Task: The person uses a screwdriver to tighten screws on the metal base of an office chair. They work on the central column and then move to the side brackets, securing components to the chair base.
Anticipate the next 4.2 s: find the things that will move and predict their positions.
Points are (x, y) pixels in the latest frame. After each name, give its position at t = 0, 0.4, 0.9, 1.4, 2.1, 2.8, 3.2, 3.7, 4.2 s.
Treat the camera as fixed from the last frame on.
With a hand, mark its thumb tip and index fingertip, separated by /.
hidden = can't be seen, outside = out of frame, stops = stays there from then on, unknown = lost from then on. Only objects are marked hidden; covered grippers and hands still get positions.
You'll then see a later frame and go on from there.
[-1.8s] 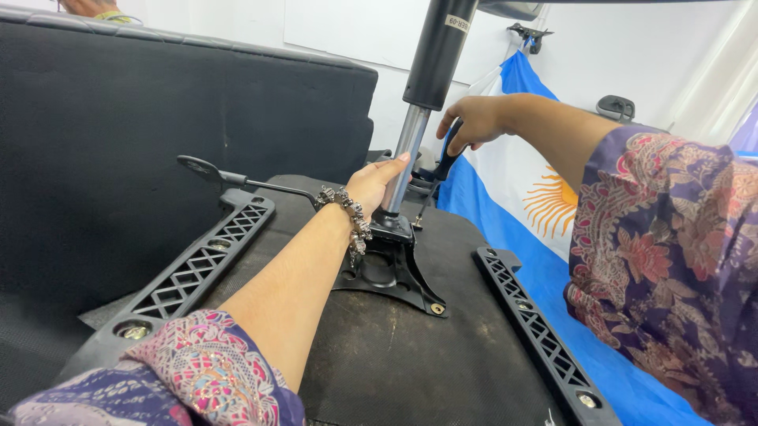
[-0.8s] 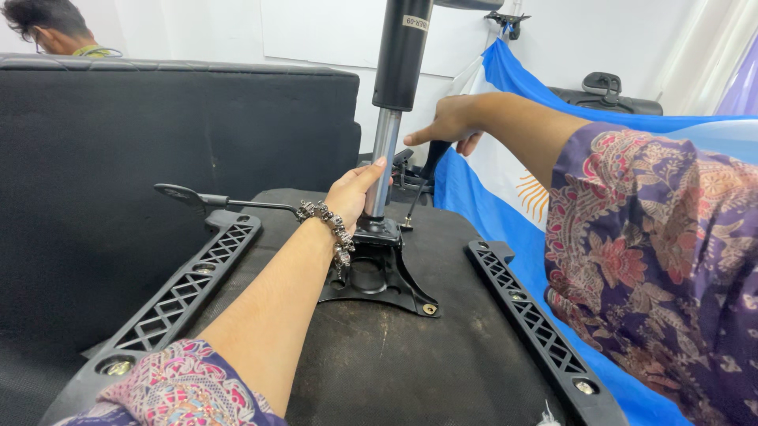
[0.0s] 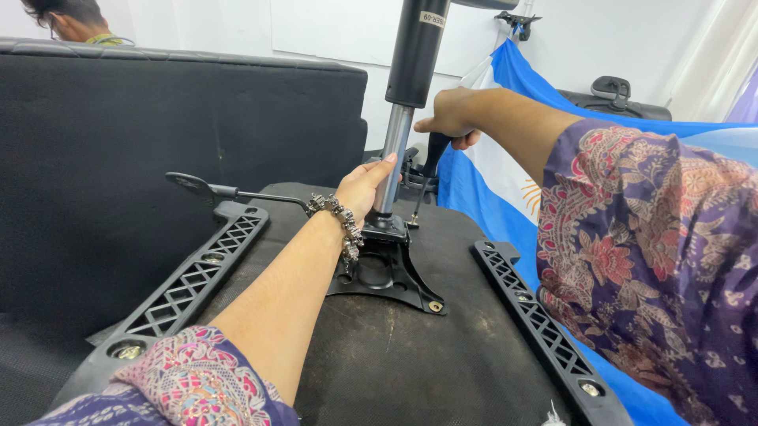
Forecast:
black-handled screwdriver: (429, 170) (438, 175) (443, 178) (451, 180) (447, 179) (428, 194) (424, 191) (422, 193) (416, 194)
right hand: (417, 129)/(455, 142) (452, 156)/(443, 151) (444, 150)/(476, 158) (481, 178)/(465, 168) (427, 191)/(440, 201) (416, 211)/(428, 215) (416, 211)/(420, 209) (414, 215)/(424, 210) (414, 211)/(424, 198)

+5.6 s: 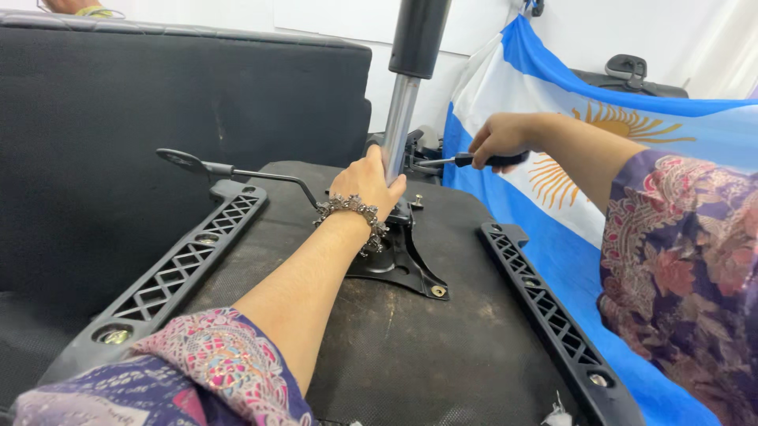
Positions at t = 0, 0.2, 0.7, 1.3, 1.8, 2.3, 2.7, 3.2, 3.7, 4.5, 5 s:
black-handled screwdriver: (467, 160) (465, 153) (456, 151) (458, 150) (450, 141) (446, 143) (450, 145) (446, 142) (443, 140) stops
right hand: (478, 166)/(472, 160) (473, 144)/(476, 139) (463, 137)/(470, 131) (451, 113)/(495, 127) (449, 125)/(457, 99) (457, 117)/(451, 99) (451, 105)/(467, 105) (447, 107)/(479, 108) (436, 100)/(476, 104) (441, 117)/(439, 101) (434, 107)/(439, 101)

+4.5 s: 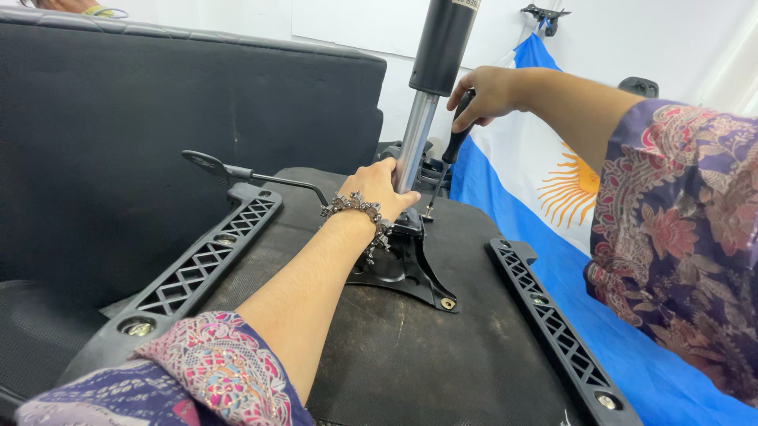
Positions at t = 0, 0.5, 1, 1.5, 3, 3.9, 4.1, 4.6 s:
right hand: (456, 130)/(454, 113) (449, 119)/(454, 114) (452, 120)/(459, 117) (456, 117)/(470, 113) (461, 123)/(480, 120) (457, 122)/(496, 131) (459, 124)/(466, 123) (455, 118)/(480, 126)

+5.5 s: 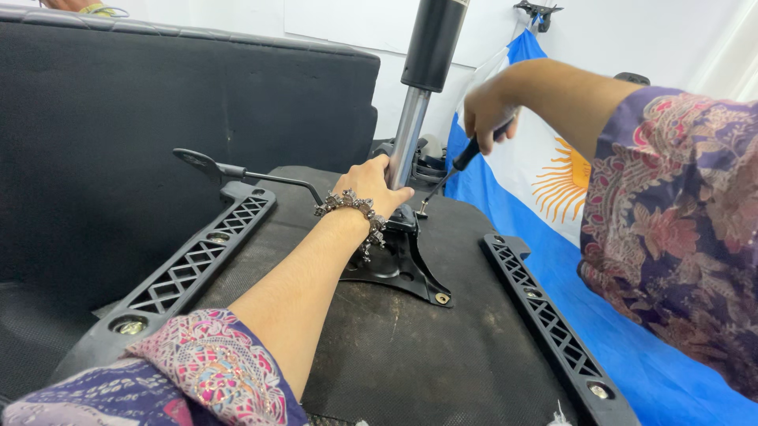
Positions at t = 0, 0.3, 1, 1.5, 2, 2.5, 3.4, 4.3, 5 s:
black-handled screwdriver: (462, 161) (498, 154) (442, 168) (444, 155) (524, 183) (676, 286) outside (619, 264) (436, 190)
long metal screw: (423, 207) (424, 207) (425, 205) (426, 193) (473, 188) (619, 328) outside stops
left hand: (411, 193)/(391, 178) (411, 193)/(390, 176) (416, 188)/(395, 170) (415, 191)/(393, 173) (413, 188)/(390, 172) (401, 178)/(385, 172) (399, 178)/(383, 170) (396, 178)/(380, 169) (415, 182)/(401, 167)
right hand: (488, 153)/(479, 143) (515, 173)/(521, 173) (426, 198)/(443, 192) (431, 186)/(443, 176) (488, 185)/(487, 191) (635, 315)/(650, 318) outside (619, 252)/(595, 260) (423, 207)/(431, 207)

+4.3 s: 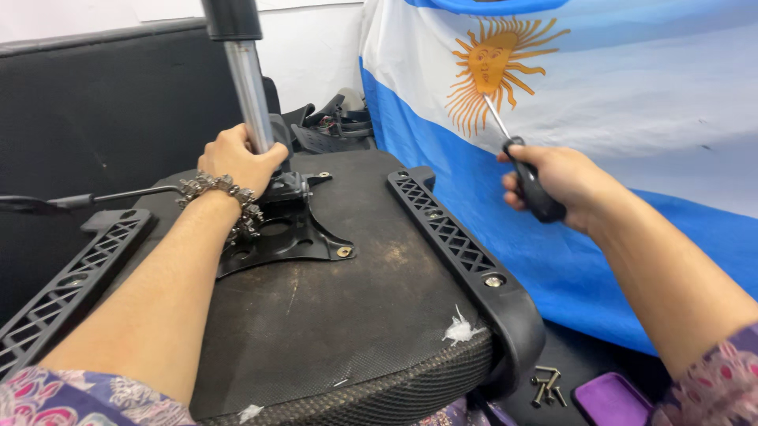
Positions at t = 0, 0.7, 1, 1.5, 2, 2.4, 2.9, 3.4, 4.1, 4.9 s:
black-handled screwdriver: (520, 157) (349, 149) (363, 150) (374, 186) (362, 222) (360, 232) (361, 242) (449, 163) (571, 319) (568, 213)
brass washer: (343, 251) (343, 251) (343, 251) (343, 251) (343, 251) (339, 262) (343, 263) (415, 190) (493, 279) (558, 352)
brass washer: (323, 175) (337, 170) (347, 173) (352, 224) hidden hidden hidden hidden hidden hidden
left hand: (282, 150)/(266, 147) (296, 148)/(283, 137) (273, 115)/(284, 151) (226, 109)/(269, 142) (246, 116)/(268, 146) (254, 119)/(268, 143) (255, 121)/(268, 144) (264, 123)/(260, 154) (266, 117)/(260, 142) (266, 113)/(259, 139)
right hand: (515, 147)/(500, 162) (343, 170)/(352, 167) (351, 169)/(358, 168) (360, 216)/(361, 217) (348, 251)/(352, 253) (363, 262)/(345, 256) (357, 267)/(360, 256) (427, 193)/(432, 190) (568, 347)/(578, 347) (542, 220)/(563, 241)

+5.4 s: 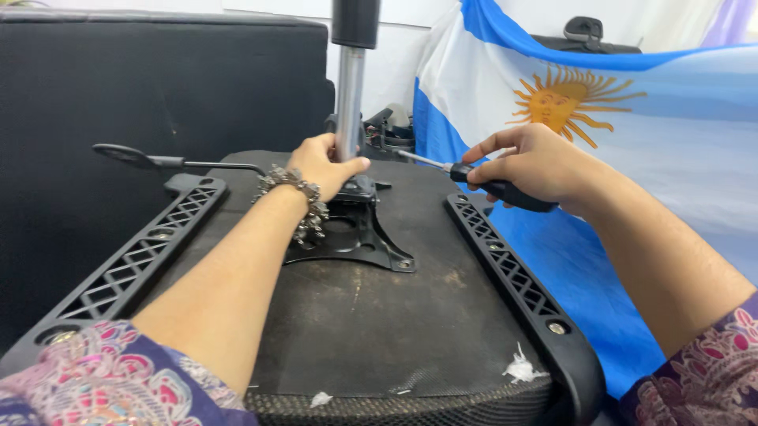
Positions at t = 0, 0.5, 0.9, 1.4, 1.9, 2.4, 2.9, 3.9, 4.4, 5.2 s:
black-handled screwdriver: (467, 174) (435, 104) (383, 86) (363, 106) (361, 110) (358, 111) (358, 110) (347, 116) (349, 124) (350, 121)
left hand: (366, 160)/(350, 154) (389, 163)/(367, 151) (389, 164)/(388, 168) (309, 144)/(320, 136) (338, 162)/(345, 155) (344, 154)/(350, 152) (348, 155)/(352, 154) (342, 177)/(345, 174) (339, 182)/(338, 173) (350, 183)/(341, 180)
right hand: (480, 179)/(471, 169) (459, 83)/(462, 80) (406, 43)/(406, 49) (358, 66)/(373, 48) (353, 70)/(367, 52) (356, 64)/(368, 47) (352, 66)/(364, 46) (349, 74)/(346, 55) (343, 82)/(351, 74) (352, 83)/(356, 60)

